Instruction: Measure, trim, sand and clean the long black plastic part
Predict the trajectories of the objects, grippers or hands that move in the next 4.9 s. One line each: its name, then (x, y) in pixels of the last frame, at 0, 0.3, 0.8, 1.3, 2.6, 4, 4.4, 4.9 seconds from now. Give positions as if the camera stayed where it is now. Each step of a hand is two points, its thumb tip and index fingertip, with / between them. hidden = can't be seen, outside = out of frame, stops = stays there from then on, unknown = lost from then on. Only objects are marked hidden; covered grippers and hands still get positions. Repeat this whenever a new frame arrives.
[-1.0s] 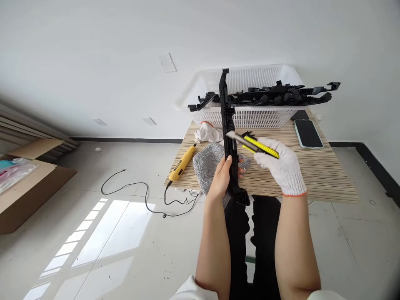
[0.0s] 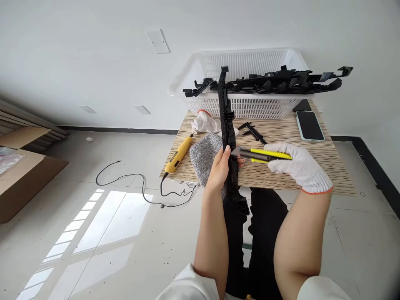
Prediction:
long black plastic part: (229, 142) (231, 147) (231, 151) (232, 154) (234, 161) (240, 159) (243, 161) (244, 166)
yellow utility knife: (264, 155) (263, 154) (266, 148) (265, 150) (268, 143) (268, 134) (269, 136) (249, 143)
left hand: (230, 145)/(238, 148) (230, 143)/(238, 151) (233, 145)/(238, 151) (233, 145)/(239, 153) (229, 142)/(238, 149) (236, 114)/(235, 121) (239, 119)/(242, 125) (239, 117)/(242, 129)
right hand: (267, 160)/(265, 146) (267, 160)/(265, 145) (268, 161)/(266, 146) (266, 163)/(264, 149) (268, 156)/(269, 141) (269, 145)/(272, 130) (270, 148)/(272, 132) (250, 158)/(248, 151)

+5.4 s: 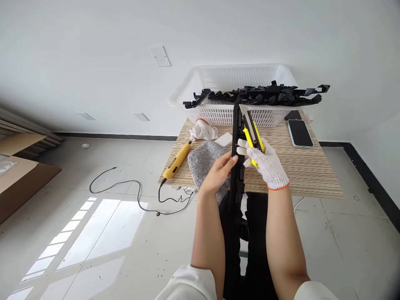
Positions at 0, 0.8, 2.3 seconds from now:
long black plastic part: (237, 167) (227, 152) (239, 127)
yellow utility knife: (252, 135) (251, 167) (239, 140)
left hand: (239, 157)/(244, 154) (220, 168)/(229, 164) (231, 158)/(230, 145)
right hand: (245, 146)/(245, 139) (252, 176)/(251, 164) (232, 157)/(234, 152)

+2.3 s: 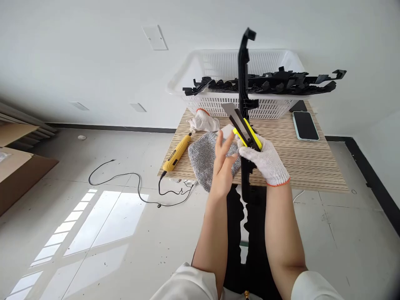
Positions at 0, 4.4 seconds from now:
long black plastic part: (244, 117) (249, 103)
yellow utility knife: (244, 131) (255, 127)
left hand: (235, 151)/(234, 137) (252, 159)/(250, 152)
right hand: (237, 149)/(238, 144) (246, 146)/(246, 144)

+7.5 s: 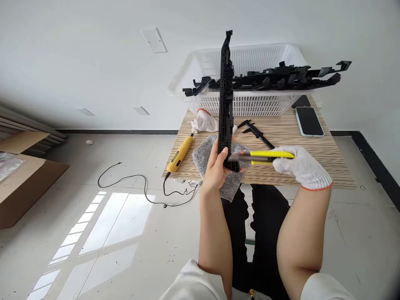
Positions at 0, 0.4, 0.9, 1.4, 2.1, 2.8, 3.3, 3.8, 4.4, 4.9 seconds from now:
long black plastic part: (226, 106) (220, 107) (218, 112) (223, 118) (222, 122) (225, 130) (228, 141) (229, 145) (227, 151) (225, 150)
yellow utility knife: (262, 156) (266, 152) (269, 167) (259, 154) (274, 136) (256, 145) (258, 150) (266, 133) (260, 157) (261, 159)
left hand: (229, 147)/(226, 133) (233, 149)/(220, 131) (217, 143)/(231, 147) (213, 143)/(236, 150) (219, 143)/(234, 147) (227, 145)/(236, 151) (229, 145)/(237, 154) (230, 144)/(237, 150) stops
right hand: (272, 165)/(273, 164) (273, 162)/(271, 159) (274, 170)/(272, 166) (264, 163)/(262, 157) (272, 149)/(273, 145) (260, 154)/(260, 151) (263, 154)/(265, 153) (270, 142)/(277, 147) (266, 163)/(266, 160) (267, 169)/(264, 164)

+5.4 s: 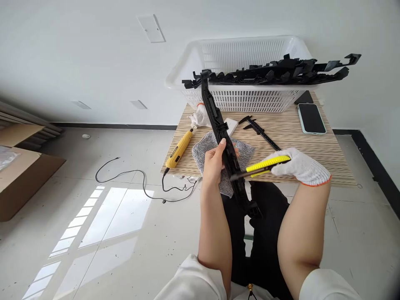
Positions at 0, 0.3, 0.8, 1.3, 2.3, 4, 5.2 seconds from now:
long black plastic part: (226, 146) (227, 149) (229, 152) (231, 156) (227, 157) (252, 135) (194, 115)
yellow utility knife: (262, 167) (261, 157) (263, 166) (262, 153) (290, 124) (279, 136) (279, 136)
gray cleaning cloth: (209, 150) (209, 150) (209, 150) (209, 150) (209, 150) (209, 150) (218, 160)
left hand: (225, 138)/(235, 146) (224, 137)/(232, 146) (227, 140)/(232, 150) (226, 141)/(230, 150) (219, 138)/(221, 131) (218, 151)/(218, 168) (216, 148)/(214, 141)
right hand: (267, 167)/(264, 162) (268, 164)/(265, 160) (267, 166)/(264, 161) (266, 164)/(263, 157) (286, 131)/(287, 124) (240, 164)/(239, 163) (221, 140)/(221, 136)

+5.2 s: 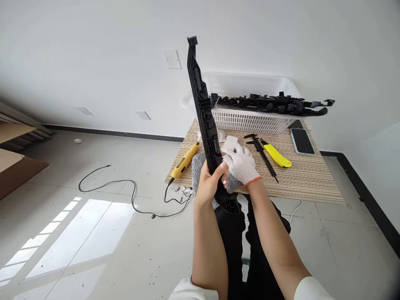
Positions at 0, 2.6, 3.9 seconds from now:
long black plastic part: (210, 133) (238, 140) (236, 156)
white sanding block: (230, 143) (243, 154) (245, 154)
gray cleaning cloth: (224, 173) (227, 144) (227, 144)
left hand: (227, 162)/(224, 155) (245, 173)/(240, 165) (247, 176)/(240, 173)
right hand: (226, 155)/(225, 151) (251, 165)/(250, 155) (251, 165)/(248, 150)

